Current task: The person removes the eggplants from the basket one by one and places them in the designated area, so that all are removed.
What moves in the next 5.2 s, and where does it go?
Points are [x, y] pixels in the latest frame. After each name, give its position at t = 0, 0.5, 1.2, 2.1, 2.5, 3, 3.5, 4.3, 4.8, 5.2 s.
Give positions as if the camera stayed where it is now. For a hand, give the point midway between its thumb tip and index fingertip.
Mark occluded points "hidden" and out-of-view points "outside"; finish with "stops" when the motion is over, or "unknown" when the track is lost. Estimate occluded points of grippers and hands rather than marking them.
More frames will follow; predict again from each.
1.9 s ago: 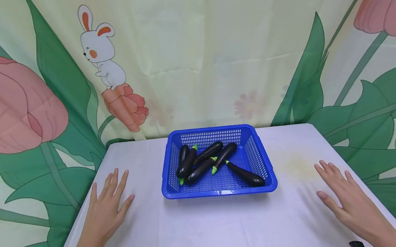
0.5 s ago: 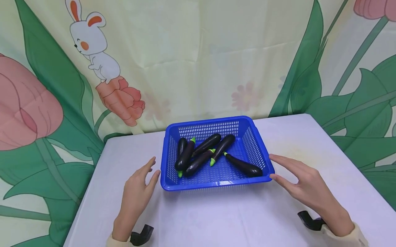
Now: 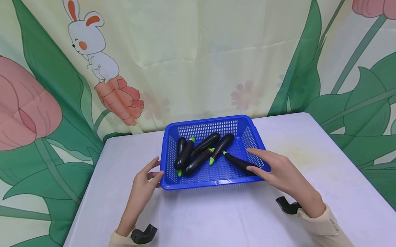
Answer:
dark purple eggplant: [242, 165] [242, 165] [240, 163] [240, 161] [240, 160] [240, 158] [240, 156] [238, 156] [239, 155] [242, 153]
right hand: [251, 161] [237, 159] [238, 162] [237, 164] [237, 162] [237, 160] [238, 157] [238, 155] [239, 153] [242, 149]

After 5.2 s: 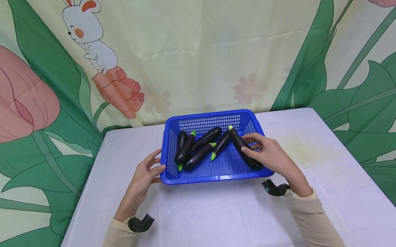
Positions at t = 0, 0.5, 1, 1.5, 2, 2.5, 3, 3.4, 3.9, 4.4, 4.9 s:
dark purple eggplant: [245, 149] [251, 146] [263, 141] [270, 138] [274, 136] [277, 135] [278, 138] [278, 140] [279, 143] [278, 145] [278, 147]
right hand: [245, 144] [253, 140] [266, 134] [274, 131] [278, 129] [278, 129] [279, 131] [280, 133] [280, 136] [280, 137] [280, 140]

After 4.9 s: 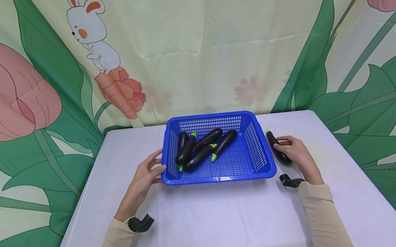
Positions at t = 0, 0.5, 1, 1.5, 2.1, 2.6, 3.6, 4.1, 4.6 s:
right hand: [280, 142] [280, 143] [280, 142] [283, 142] [279, 132] [269, 127] [227, 139] [209, 151] [193, 153]

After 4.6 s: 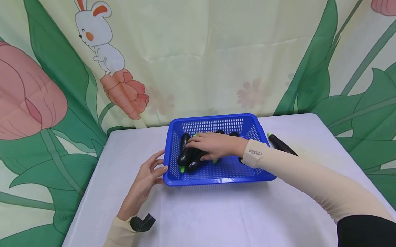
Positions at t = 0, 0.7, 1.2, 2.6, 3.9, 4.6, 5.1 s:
dark purple eggplant: [187, 153] [187, 153] [186, 153] [204, 133] [259, 112] [283, 122] [290, 137]
right hand: [195, 154] [188, 155] [187, 155] [207, 128] [262, 104] [287, 114] [294, 128]

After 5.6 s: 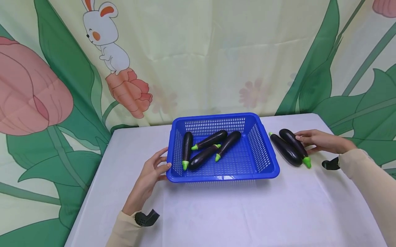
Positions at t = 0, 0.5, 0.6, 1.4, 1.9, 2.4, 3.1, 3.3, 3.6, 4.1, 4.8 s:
right hand: [298, 137] [296, 139] [296, 139] [295, 135] [289, 125] [279, 122] [254, 122] [248, 124] [236, 129] [216, 137] [212, 140]

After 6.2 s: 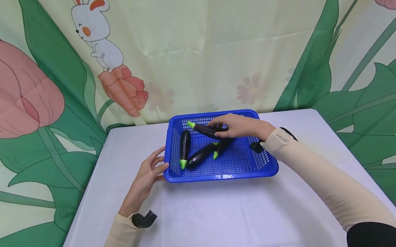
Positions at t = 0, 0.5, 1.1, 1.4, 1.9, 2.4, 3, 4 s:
dark purple eggplant: [210, 130] [225, 128] [250, 117] [267, 114] [293, 120] [304, 132] [304, 139] [305, 138]
right hand: [213, 132] [228, 127] [255, 115] [273, 112] [298, 118] [307, 128] [308, 136] [307, 133]

